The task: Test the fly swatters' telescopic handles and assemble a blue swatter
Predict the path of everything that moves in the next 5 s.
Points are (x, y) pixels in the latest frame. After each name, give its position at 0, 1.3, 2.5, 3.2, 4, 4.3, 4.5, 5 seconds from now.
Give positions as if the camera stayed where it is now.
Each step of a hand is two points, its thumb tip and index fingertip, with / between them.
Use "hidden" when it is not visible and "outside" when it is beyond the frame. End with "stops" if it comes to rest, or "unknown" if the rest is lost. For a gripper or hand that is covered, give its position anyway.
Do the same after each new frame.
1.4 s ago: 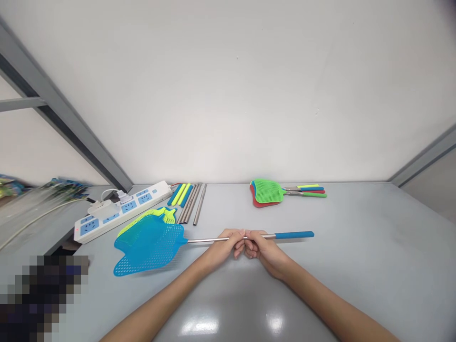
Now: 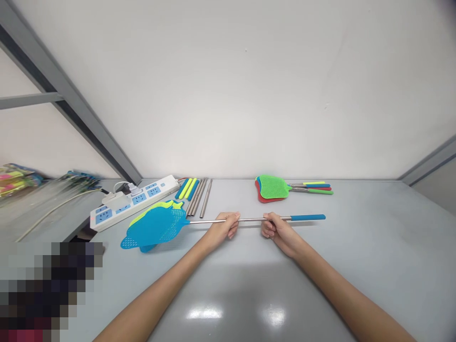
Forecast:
blue fly swatter with telescopic metal handle: (221, 221) (219, 228) (222, 226) (222, 221) (221, 227) (220, 228) (216, 231) (215, 231)
left hand: (240, 213)/(230, 229) (250, 220)/(255, 238) (241, 217)/(244, 221) (242, 217)/(251, 218) (251, 225)/(254, 239) (250, 224)/(249, 242) (250, 224)/(245, 245) (248, 226)/(245, 244)
right hand: (265, 214)/(274, 227) (257, 222)/(261, 240) (256, 220)/(259, 236) (260, 217)/(261, 230) (255, 225)/(256, 238) (255, 225)/(255, 240) (255, 224)/(254, 242) (252, 227)/(251, 244)

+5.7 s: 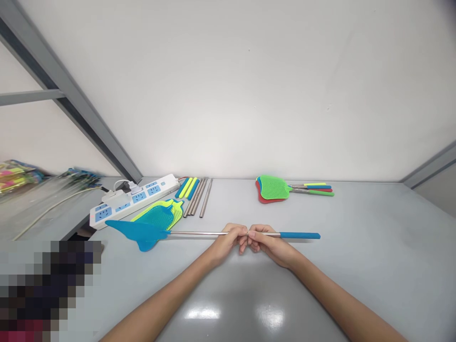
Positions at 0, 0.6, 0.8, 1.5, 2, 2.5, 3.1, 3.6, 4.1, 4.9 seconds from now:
blue fly swatter with telescopic metal handle: (214, 234) (212, 234) (210, 237) (207, 237) (206, 236) (207, 238) (208, 235) (208, 231) (207, 225) (202, 223)
left hand: (246, 229)/(242, 245) (249, 225)/(246, 253) (248, 225)/(246, 253) (250, 224)/(246, 250) (250, 225)/(251, 248) (249, 224)/(247, 246) (245, 220)/(240, 244) (243, 217)/(232, 237) (238, 214)/(227, 233) (244, 223)/(233, 239)
right hand: (251, 233)/(253, 245) (252, 227)/(256, 247) (252, 225)/(255, 248) (254, 222)/(253, 251) (252, 225)/(254, 244) (254, 225)/(264, 240) (253, 226)/(265, 237) (260, 220)/(271, 230) (261, 219)/(269, 228) (255, 221)/(259, 237)

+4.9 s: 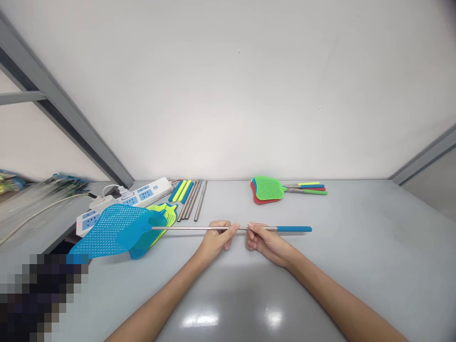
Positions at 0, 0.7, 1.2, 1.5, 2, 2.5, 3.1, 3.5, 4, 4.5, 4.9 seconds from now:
blue fly swatter with telescopic metal handle: (196, 228) (194, 230) (194, 230) (192, 233) (190, 237) stops
left hand: (238, 226)/(228, 243) (239, 226)/(231, 244) (240, 228)/(231, 243) (243, 236)/(230, 243) (245, 236)/(232, 244) (245, 239)/(233, 243) (243, 236)/(233, 240) (241, 235)/(237, 239) (238, 235)/(238, 239) (237, 238)/(236, 238) (234, 243)/(245, 248)

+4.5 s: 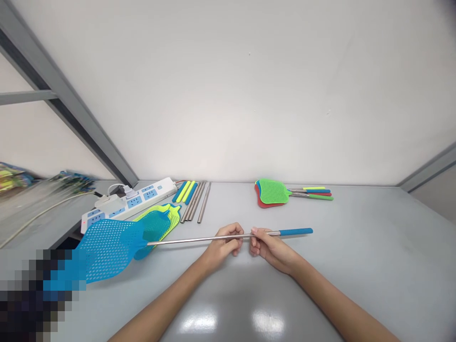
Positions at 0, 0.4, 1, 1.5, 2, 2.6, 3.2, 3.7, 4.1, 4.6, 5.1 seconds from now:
blue fly swatter with telescopic metal handle: (192, 239) (192, 241) (193, 241) (192, 248) (188, 252) (184, 241) (190, 235) (195, 228) (192, 232) (207, 234) (201, 238)
left hand: (241, 242)/(241, 242) (238, 247)/(250, 253) (240, 245)/(252, 251) (248, 238)/(250, 258) (249, 235)/(239, 258) (240, 229)/(227, 246) (239, 225)/(226, 241) (236, 220)/(228, 241) (238, 221)/(229, 240) (241, 224)/(230, 243) (245, 232)/(235, 248)
right hand: (254, 229)/(255, 247) (254, 230)/(256, 247) (255, 230)/(256, 247) (251, 236)/(255, 254) (252, 236)/(260, 255) (260, 228)/(268, 244) (259, 225)/(266, 242) (260, 222)/(257, 242) (264, 219)/(261, 239) (263, 223)/(261, 240) (263, 223)/(262, 241)

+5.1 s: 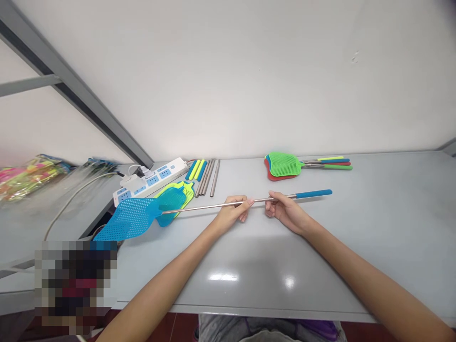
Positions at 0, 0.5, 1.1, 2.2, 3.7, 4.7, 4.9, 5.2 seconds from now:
blue fly swatter with telescopic metal handle: (212, 206) (216, 197) (210, 194) (199, 196) (183, 217) (184, 206) stops
left hand: (253, 200)/(244, 215) (249, 194)/(244, 209) (246, 192)/(245, 207) (245, 194)/(245, 206) (257, 202)/(249, 217) (254, 195)/(244, 209) (252, 194)/(241, 208) (248, 192)/(237, 205)
right hand: (271, 192)/(271, 208) (271, 191)/(268, 206) (270, 190)/(271, 205) (270, 191)/(273, 206) (266, 201)/(275, 212) (271, 193)/(283, 205) (273, 192)/(284, 204) (277, 189)/(288, 202)

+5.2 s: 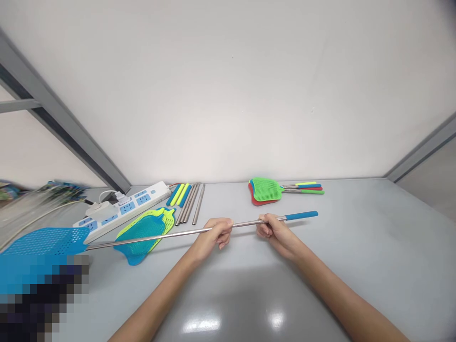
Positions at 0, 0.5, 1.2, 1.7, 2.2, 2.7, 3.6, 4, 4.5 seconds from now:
blue fly swatter with telescopic metal handle: (162, 237) (166, 242) (164, 244) (163, 243) (159, 246) (161, 239) (163, 236) (167, 231) (170, 222)
left hand: (232, 221)/(221, 237) (232, 225)/(223, 240) (234, 225)/(230, 246) (238, 228)/(235, 245) (239, 227)/(228, 247) (232, 223)/(220, 240) (229, 217)/(218, 234) (224, 214)/(215, 233) (222, 211)/(211, 228)
right hand: (261, 217)/(272, 231) (259, 219)/(266, 238) (255, 221)/(265, 237) (257, 220)/(264, 240) (255, 220)/(261, 236) (261, 215)/(272, 230) (271, 207)/(281, 221) (277, 204)/(283, 213) (280, 204)/(285, 208)

